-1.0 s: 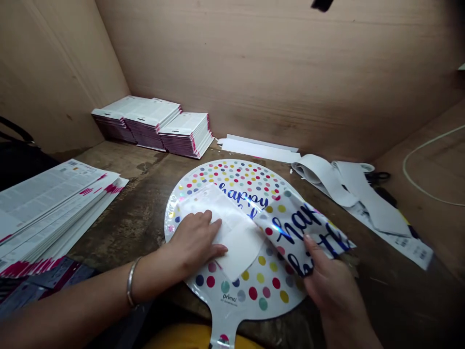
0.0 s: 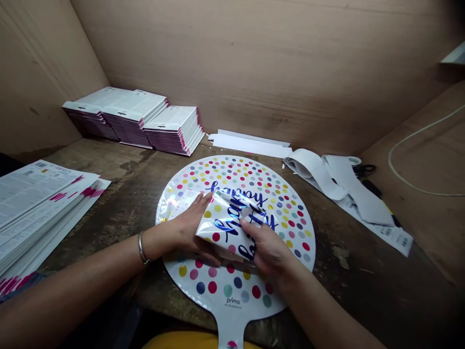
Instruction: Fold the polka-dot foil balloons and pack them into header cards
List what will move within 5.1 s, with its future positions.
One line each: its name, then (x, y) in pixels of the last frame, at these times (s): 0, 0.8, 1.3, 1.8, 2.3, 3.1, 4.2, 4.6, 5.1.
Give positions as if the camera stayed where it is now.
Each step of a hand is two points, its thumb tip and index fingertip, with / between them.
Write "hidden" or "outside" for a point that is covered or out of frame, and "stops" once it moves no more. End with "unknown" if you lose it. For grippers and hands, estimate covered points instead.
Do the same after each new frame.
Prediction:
white printed header card: (222, 231) (225, 230) (232, 244) (228, 226) (227, 226) (226, 224) (227, 234) (226, 232) (231, 222)
folded polka-dot foil balloon: (231, 226) (259, 237) hidden hidden hidden hidden hidden hidden hidden
thin adhesive backing strip: hidden hidden hidden hidden hidden hidden (236, 253) (313, 348) hidden
right hand: (242, 218)/(241, 214) (267, 226)/(271, 228) (261, 236)/(256, 236) (250, 262)/(239, 245) (229, 247)/(228, 248) (231, 255)/(224, 261) (248, 240)/(245, 238) (297, 295)/(285, 281) (244, 269)/(238, 250)

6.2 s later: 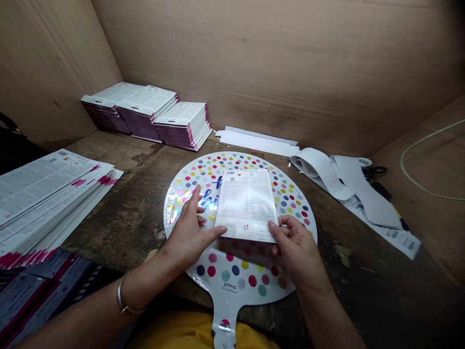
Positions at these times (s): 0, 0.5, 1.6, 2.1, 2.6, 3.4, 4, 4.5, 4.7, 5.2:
white printed header card: (246, 205) (243, 202) (258, 218) (184, 110) stops
polka-dot birthday foil balloon: (243, 247) (243, 247) (243, 247) (243, 247) (243, 247) (250, 208) (252, 204) (250, 202) stops
left hand: (224, 227)/(211, 192) (241, 228)/(238, 221) (244, 244)/(239, 205) (178, 122)/(180, 116) (207, 217)/(223, 197) (223, 263)/(222, 263) (228, 241)/(224, 240) (227, 227)/(219, 237) (227, 230)/(225, 235) (223, 229)/(220, 241)
right hand: (263, 221)/(269, 229) (258, 241)/(259, 219) (270, 230)/(256, 220) unknown

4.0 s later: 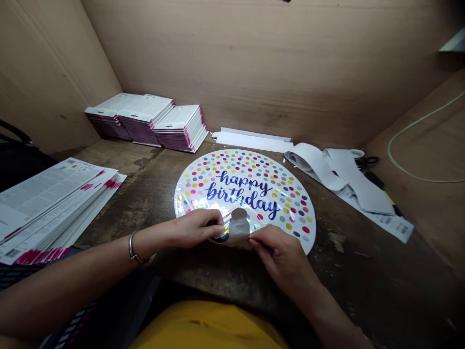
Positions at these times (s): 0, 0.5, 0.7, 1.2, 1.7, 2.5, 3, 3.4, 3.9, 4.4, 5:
polka-dot birthday foil balloon: (245, 197) (243, 195) (242, 194) (242, 195) (242, 191) (270, 157) (273, 172) (276, 187) (281, 215) (233, 197) (236, 192)
left hand: (225, 232)/(222, 232) (225, 220)/(218, 230) (224, 223)/(223, 228) (221, 222)/(219, 234) (221, 251)/(224, 250) (221, 215)/(220, 206) (238, 196)/(237, 178) (231, 176)/(222, 150) (206, 213)/(210, 200) (184, 222)/(198, 222) (181, 204)/(192, 202)
right hand: (254, 239)/(247, 241) (261, 229)/(256, 235) (253, 235)/(250, 239) (249, 232)/(244, 213) (254, 183)/(250, 201) (297, 132)/(294, 137) unknown

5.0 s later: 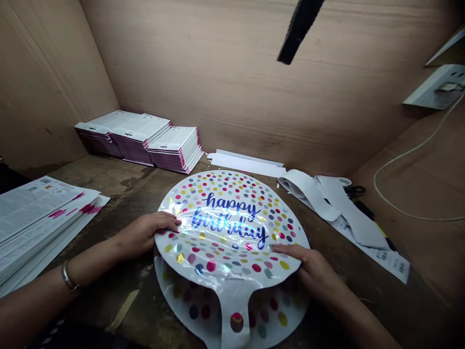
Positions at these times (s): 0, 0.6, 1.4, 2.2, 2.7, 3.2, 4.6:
polka-dot birthday foil balloon: (231, 225) (229, 208) (231, 213) (229, 217) (233, 223) (229, 221) (214, 276)
left hand: (168, 235)/(181, 233) (177, 201)/(172, 208) (177, 204)/(173, 209) (234, 268)/(242, 239) (220, 268)/(230, 239) (212, 250)/(222, 233) (184, 275)/(198, 263)
right hand: (288, 259)/(272, 251) (283, 221)/(280, 229) (288, 227)/(292, 238) (242, 271)/(242, 239) (255, 264)/(249, 240) (255, 263)/(249, 239) (258, 284)/(245, 259)

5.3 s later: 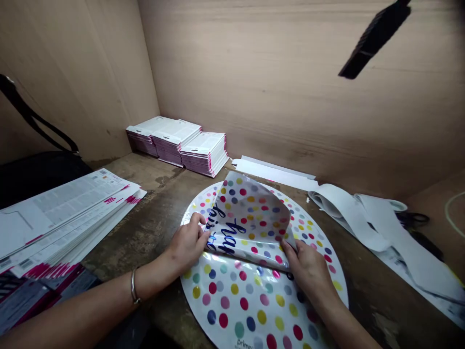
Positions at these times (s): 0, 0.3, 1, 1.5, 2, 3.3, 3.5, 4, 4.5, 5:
polka-dot birthday foil balloon: (248, 225) (243, 233) (238, 234) (246, 236) (243, 237) (249, 234) (266, 209) (259, 267) (254, 263) (250, 244)
left hand: (208, 230)/(207, 225) (205, 244)/(209, 243) (200, 246)/(206, 240) (246, 258)/(240, 225) (240, 250)/(233, 218) (233, 208)/(230, 204) (254, 189)/(253, 185) (214, 263)/(227, 267) (210, 259)/(221, 262) (215, 238)/(213, 243)
right hand: (283, 240)/(290, 256) (281, 238)/(286, 252) (278, 242)/(283, 253) (279, 248)/(282, 226) (253, 249)/(250, 229) (270, 221)/(281, 198) (293, 199)/(286, 200) (290, 303)/(273, 284) (297, 296)/(281, 282) (283, 265)/(279, 274)

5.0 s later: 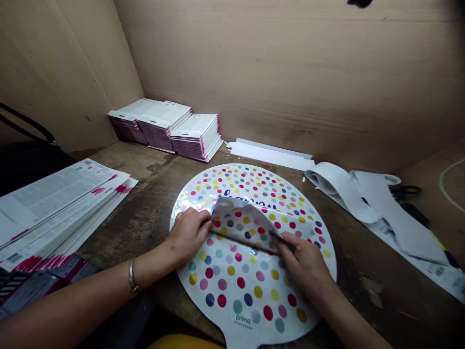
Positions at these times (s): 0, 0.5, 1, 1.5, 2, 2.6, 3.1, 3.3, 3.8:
polka-dot birthday foil balloon: (246, 225) (242, 225) (253, 227) (252, 221) (263, 235) (244, 264) (244, 228) stops
left hand: (211, 222)/(209, 227) (214, 218)/(223, 212) (247, 231)/(247, 207) (245, 230)/(239, 201) (239, 252)/(247, 208) (223, 254)/(234, 256) (224, 232)/(222, 231) (225, 231)/(225, 228) (236, 250)/(245, 230)
right hand: (278, 242)/(274, 250) (270, 229)/(272, 236) (271, 225)/(270, 216) (269, 217)/(271, 200) (255, 212)/(255, 219) (265, 272)/(245, 253) (264, 238)/(269, 242) (264, 239)/(265, 242) (258, 257)/(251, 225)

